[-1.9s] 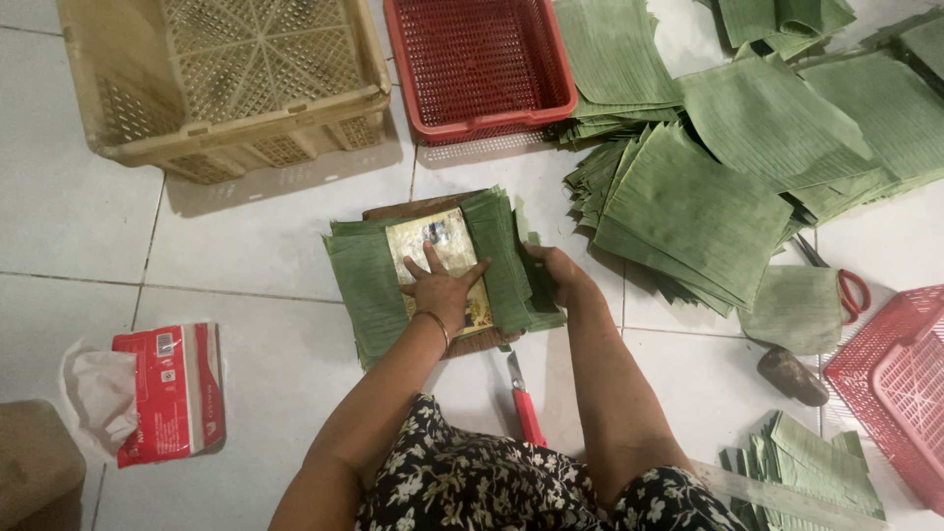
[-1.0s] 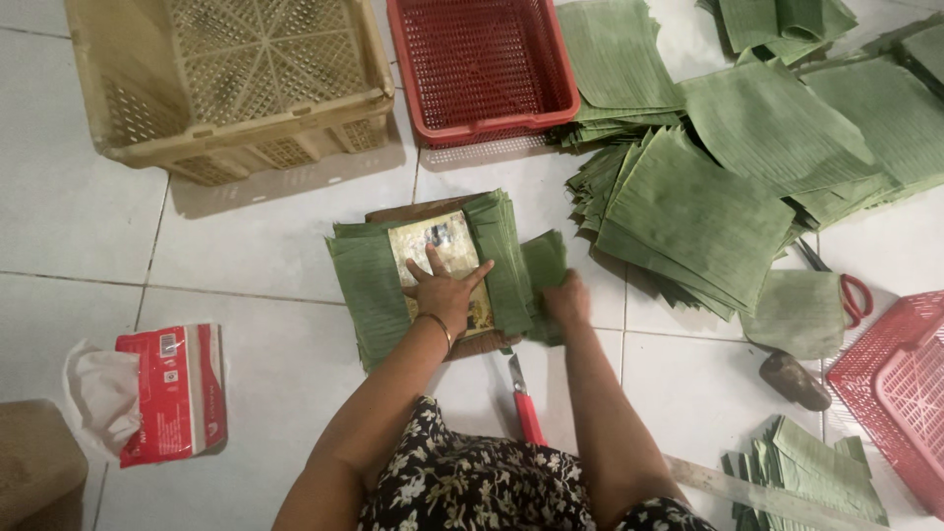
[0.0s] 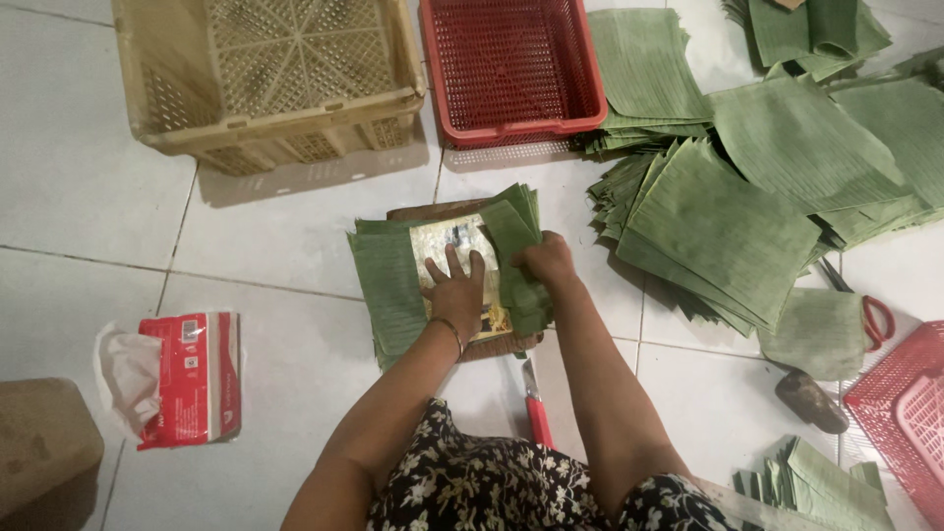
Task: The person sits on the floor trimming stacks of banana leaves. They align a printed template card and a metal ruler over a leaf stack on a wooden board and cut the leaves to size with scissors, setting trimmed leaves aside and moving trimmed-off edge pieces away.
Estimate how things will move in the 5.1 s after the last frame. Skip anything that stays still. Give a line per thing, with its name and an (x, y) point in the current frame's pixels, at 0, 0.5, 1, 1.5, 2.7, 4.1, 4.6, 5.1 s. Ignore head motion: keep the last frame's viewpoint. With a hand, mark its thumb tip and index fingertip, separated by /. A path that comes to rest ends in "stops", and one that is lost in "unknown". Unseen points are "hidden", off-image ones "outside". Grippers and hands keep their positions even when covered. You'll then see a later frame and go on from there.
yellow printed template card: (460, 277) (460, 277) (460, 277) (460, 277) (460, 277) (464, 276) (464, 280) (419, 273)
stack of banana leaves: (440, 288) (440, 288) (440, 288) (440, 288) (438, 286) (424, 288) (425, 291) (409, 218)
bunch of wide leaf offcuts: (519, 260) (569, 272) (662, 368) (675, 364) stops
wide leaf offcut strip: hidden (545, 240) (545, 240) (545, 240) (513, 244) hidden hidden hidden
left hand: (472, 316)/(474, 253) (468, 316)/(469, 256) (469, 317)/(467, 254) (467, 320)/(467, 255) (470, 323)/(468, 254) (492, 331)/(494, 319) (482, 320)/(473, 272) (469, 321)/(477, 309)
right hand: (519, 256)/(536, 244) (568, 275)/(582, 249) (653, 363)/(668, 338) (550, 258)/(551, 256) (509, 271)/(528, 259) (361, 222)/(391, 226) (427, 267)/(412, 249) (471, 243)/(475, 223)

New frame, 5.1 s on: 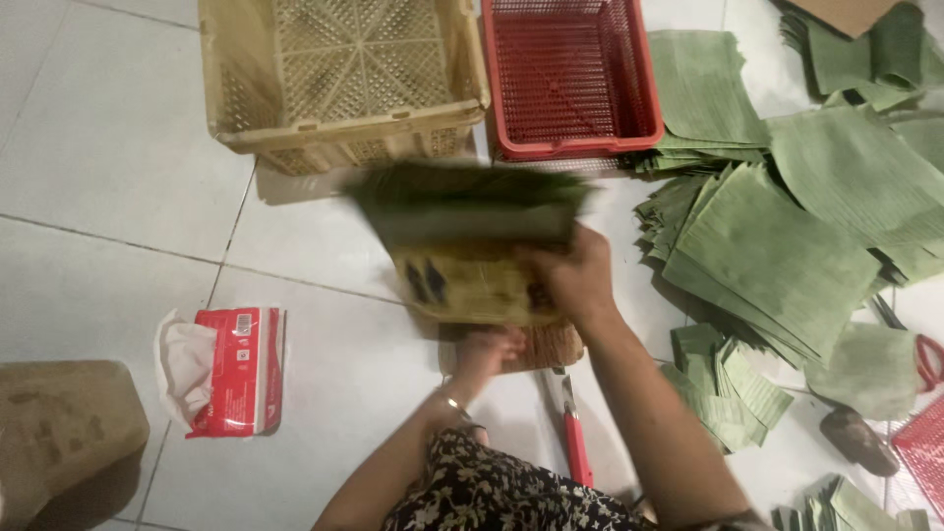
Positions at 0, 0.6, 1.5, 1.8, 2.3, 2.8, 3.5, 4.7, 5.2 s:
yellow printed template card: (475, 283) (478, 296) (504, 290) stops
stack of banana leaves: (469, 229) (511, 285) (478, 295) (472, 299) (474, 298) (482, 297) stops
red utility knife: (574, 431) (574, 431) (574, 431) (574, 431) (574, 431) (574, 431) (588, 320) (543, 285) (570, 398)
left hand: (508, 332)/(515, 320) (455, 314)/(451, 311) (435, 320)/(431, 317) (426, 322)/(421, 314) (451, 308)/(424, 271) (499, 313)/(506, 271) (505, 334)/(498, 266) (502, 337)/(499, 270) (510, 342)/(501, 270)
right hand: (526, 257)/(530, 237) (558, 310)/(585, 304) (514, 299)/(543, 286) (508, 302)/(535, 287) (508, 302)/(537, 284) (555, 363)/(582, 370) (580, 335)/(591, 323) (536, 296)/(554, 281) (562, 414)/(574, 409)

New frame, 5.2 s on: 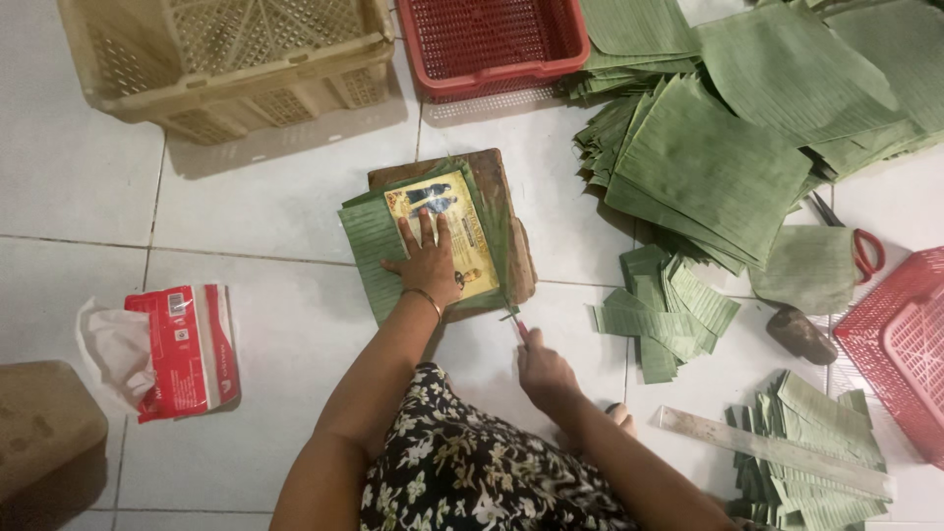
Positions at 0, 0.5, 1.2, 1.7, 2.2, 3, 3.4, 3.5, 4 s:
red utility knife: (524, 332) (486, 210) (477, 197) (500, 262) (511, 246) (521, 319) (525, 297) (541, 280) (519, 235)
bunch of thin leaf trimmings: hidden hidden (506, 242) (506, 242) (506, 242) (506, 242) (527, 275) (532, 291) (547, 276)
right hand: (520, 349)/(532, 343) (484, 229)/(503, 211) (471, 211)/(488, 204) (499, 280)/(509, 270) (510, 266)/(521, 258) (517, 332)/(523, 319) (525, 313)/(533, 302) (530, 298)/(541, 287) (517, 249)/(527, 243)

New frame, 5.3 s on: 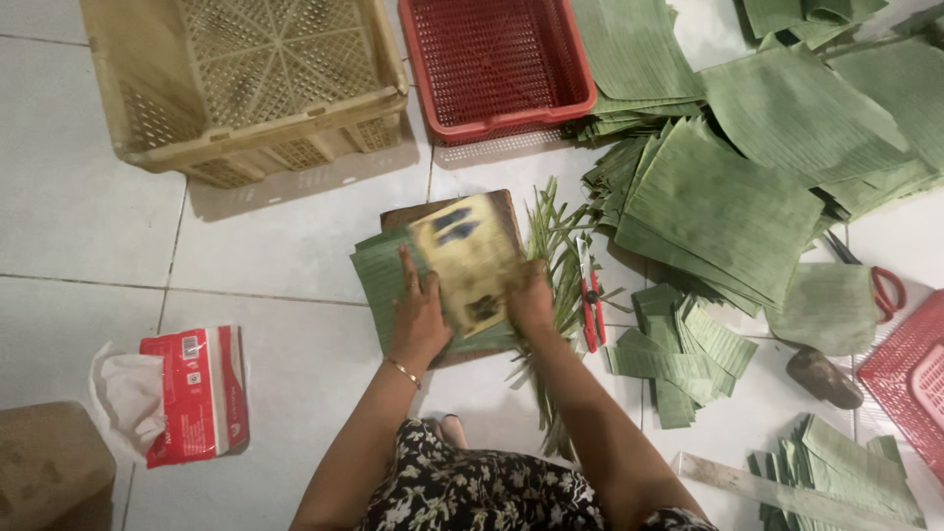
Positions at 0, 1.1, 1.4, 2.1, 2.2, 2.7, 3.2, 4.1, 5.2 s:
yellow printed template card: (469, 263) (684, 204) stops
red utility knife: (590, 295) (590, 295) (590, 295) (590, 295) (590, 295) (590, 295) (590, 295) (590, 295) (581, 322)
metal ruler: (797, 499) (797, 499) (797, 499) (797, 499) (797, 499) (797, 499) (797, 499) (570, 331) (489, 314)
left hand: (453, 320)/(436, 275) (420, 280)/(401, 216) (421, 284)/(398, 210) (436, 312)/(373, 293) (435, 315)/(379, 265) (454, 321)/(472, 303) (470, 332)/(481, 293) (477, 330)/(457, 274) (487, 328)/(473, 262)
right hand: (506, 273)/(526, 262) (406, 352)/(404, 345) (412, 347)/(410, 347) (495, 317)/(505, 287) (495, 316)/(504, 288) (513, 312)/(520, 283) (852, 465)/(854, 470) (590, 316)/(593, 304) (555, 330)/(566, 324)

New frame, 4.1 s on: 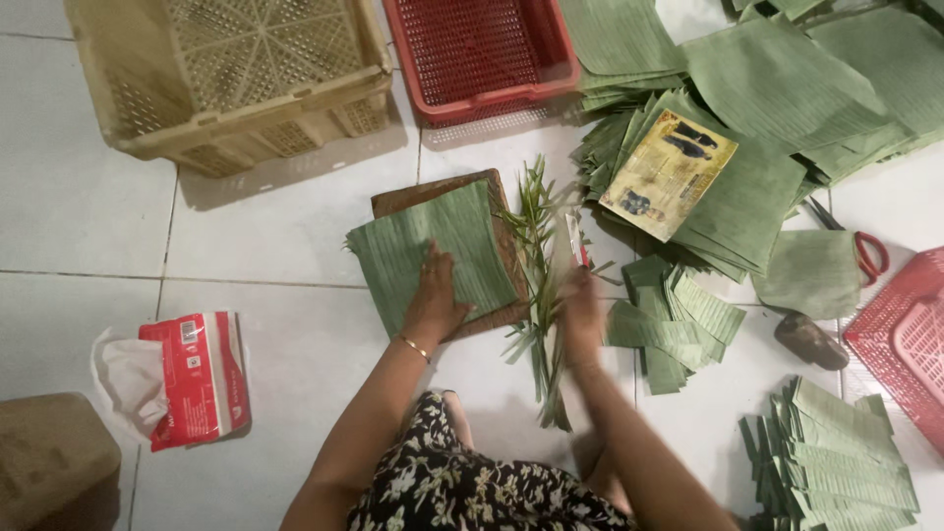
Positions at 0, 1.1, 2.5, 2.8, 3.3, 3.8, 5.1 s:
red utility knife: (581, 251) (573, 296) (551, 319) (551, 319) (551, 319) (551, 319) (555, 244)
metal ruler: (562, 302) (482, 291) stops
bunch of wide leaf offcuts: (674, 322) (674, 322) (664, 321) (663, 322) (663, 316) (689, 321) (689, 337)
left hand: (471, 309)/(449, 254) (481, 307)/(465, 242) stops
right hand: (582, 290)/(584, 278) (548, 306)/(558, 300) (664, 318)/(688, 278) (690, 304)/(707, 294) (621, 347)/(655, 291) (662, 335)/(712, 314) (547, 255)/(553, 244)

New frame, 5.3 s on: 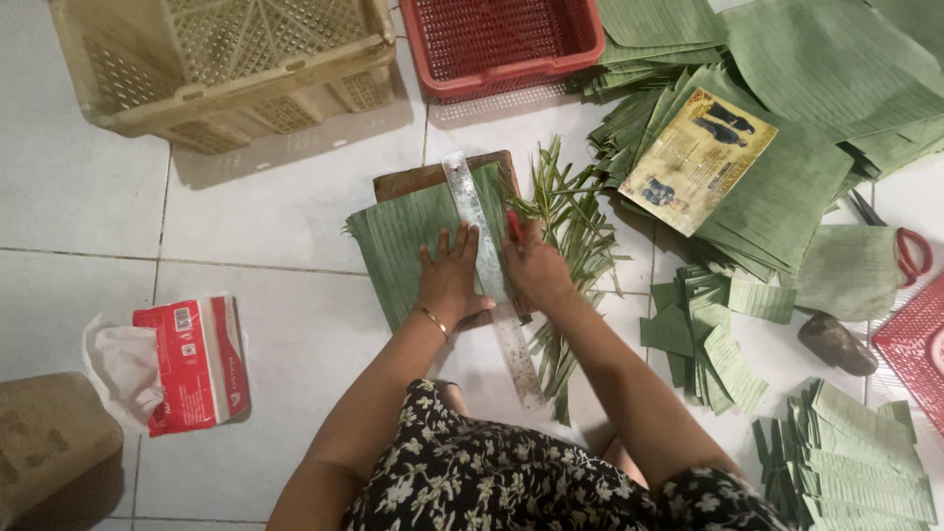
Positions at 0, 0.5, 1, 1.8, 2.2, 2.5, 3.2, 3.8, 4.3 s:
red utility knife: (515, 229) (489, 215) (488, 215) (509, 283) (527, 328) (540, 327) (484, 200) (533, 339) (494, 207)
right hand: (511, 249)/(513, 244) (483, 231)/(500, 227) (481, 232)/(493, 228) (507, 297)/(522, 277) (524, 344)/(538, 328) (537, 337)/(551, 329) (481, 215)/(498, 211) (534, 364)/(540, 364) (491, 220)/(509, 215)

